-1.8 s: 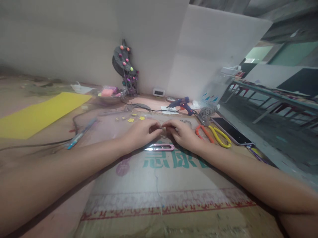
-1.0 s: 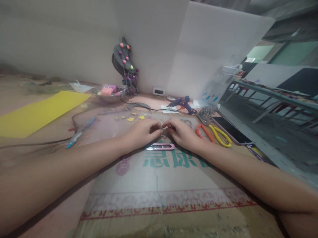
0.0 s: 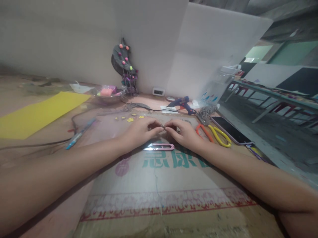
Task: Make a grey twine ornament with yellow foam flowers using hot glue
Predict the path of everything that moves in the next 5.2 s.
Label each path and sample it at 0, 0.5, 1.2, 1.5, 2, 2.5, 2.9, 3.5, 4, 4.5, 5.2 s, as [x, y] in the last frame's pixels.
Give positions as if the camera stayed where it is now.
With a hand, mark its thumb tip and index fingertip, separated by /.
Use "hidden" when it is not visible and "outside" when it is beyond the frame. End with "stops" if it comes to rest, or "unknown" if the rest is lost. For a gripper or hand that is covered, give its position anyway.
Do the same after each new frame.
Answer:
blue hot glue gun: [181, 102] [181, 102] [181, 102] [188, 99] [185, 110] [185, 115] [191, 116] [182, 124] stops
small coil of grey twine: [164, 128] [163, 127] [160, 124] [158, 123] [161, 121] [162, 122] [159, 119] [157, 118] stops
left hand: [162, 128]/[162, 129] [161, 127]/[160, 129] [159, 124]/[154, 124] [160, 122]/[153, 122] [159, 121]/[157, 123] [160, 124]/[159, 125] [156, 122]/[155, 122] [154, 119]/[153, 120] stops
right hand: [166, 128]/[164, 129] [186, 106]/[190, 108] [181, 108]/[182, 105] [184, 107]/[181, 108] [174, 115]/[173, 116] [172, 122]/[169, 125] [180, 119]/[180, 120] [175, 128]/[178, 130] stops

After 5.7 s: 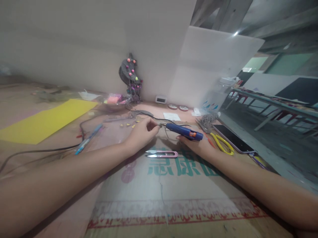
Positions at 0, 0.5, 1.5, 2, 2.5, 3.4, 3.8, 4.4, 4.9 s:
blue hot glue gun: [184, 132] [184, 131] [193, 118] [183, 110] stops
small coil of grey twine: [160, 126] [160, 125] [161, 126] [162, 128] [163, 129] [165, 132] [167, 135] stops
left hand: [159, 127]/[158, 129] [159, 127]/[157, 128] [159, 128]/[158, 129] [161, 129]/[159, 131] [161, 130]/[159, 131] [162, 133]/[161, 135] [164, 137]/[163, 138] [167, 138]/[166, 137] [168, 138]/[167, 136]
right hand: [178, 136]/[183, 138] [178, 136]/[183, 138] [184, 123]/[184, 120] [181, 116]/[183, 112] [185, 122]/[190, 120] [171, 133]/[171, 132] [170, 134]/[169, 136] [170, 132]/[169, 134] [169, 132]/[169, 134]

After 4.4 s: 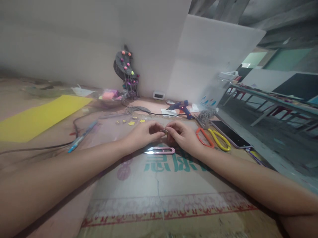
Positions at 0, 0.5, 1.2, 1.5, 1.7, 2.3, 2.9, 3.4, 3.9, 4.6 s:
left hand: [164, 134]/[163, 133] [165, 134]/[164, 133] [162, 130]/[162, 132] [161, 128]/[161, 130] [162, 128]/[161, 129] [163, 132]/[164, 130] [163, 130]/[162, 133] [163, 128]/[163, 130] [163, 128]/[162, 130] [165, 130]/[162, 133]
right hand: [167, 128]/[166, 131] [166, 128]/[167, 130] [166, 128]/[163, 128] [164, 132]/[160, 126] [166, 128]/[163, 128] [166, 129]/[166, 129] [165, 131]/[164, 132] [166, 130]/[164, 130] [166, 130]/[163, 129] [164, 132]/[163, 134]

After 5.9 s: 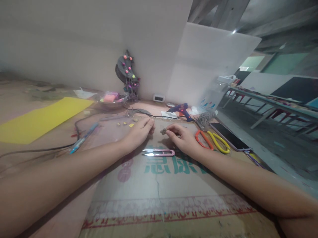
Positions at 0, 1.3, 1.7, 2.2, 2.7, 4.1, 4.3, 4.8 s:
left hand: [154, 120]/[154, 130] [156, 129]/[159, 129] [160, 125]/[161, 130] [164, 132]/[162, 136] [163, 130]/[161, 137] [163, 135]/[162, 137] stops

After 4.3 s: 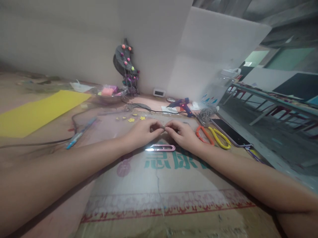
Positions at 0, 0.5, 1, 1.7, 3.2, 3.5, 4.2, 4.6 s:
right hand: [166, 129]/[164, 130] [165, 129]/[164, 132] [165, 129]/[164, 129] [165, 129]/[164, 131] [165, 131]/[164, 133] [166, 130]/[164, 132] [167, 127]/[165, 130] [171, 125]/[168, 120]

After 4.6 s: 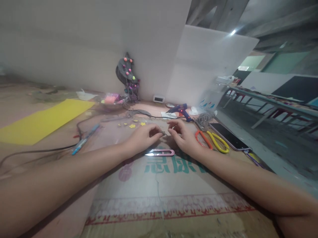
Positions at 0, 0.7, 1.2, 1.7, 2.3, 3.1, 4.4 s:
blue hot glue gun: [179, 109] [179, 109] [179, 109] [179, 109] [179, 109] [179, 109] [190, 122]
right hand: [170, 130]/[167, 125] [170, 133]/[166, 135] [169, 133]/[167, 136] [165, 134]/[164, 136] [165, 136]/[164, 135] [187, 118]/[188, 111] [182, 128]/[180, 130]

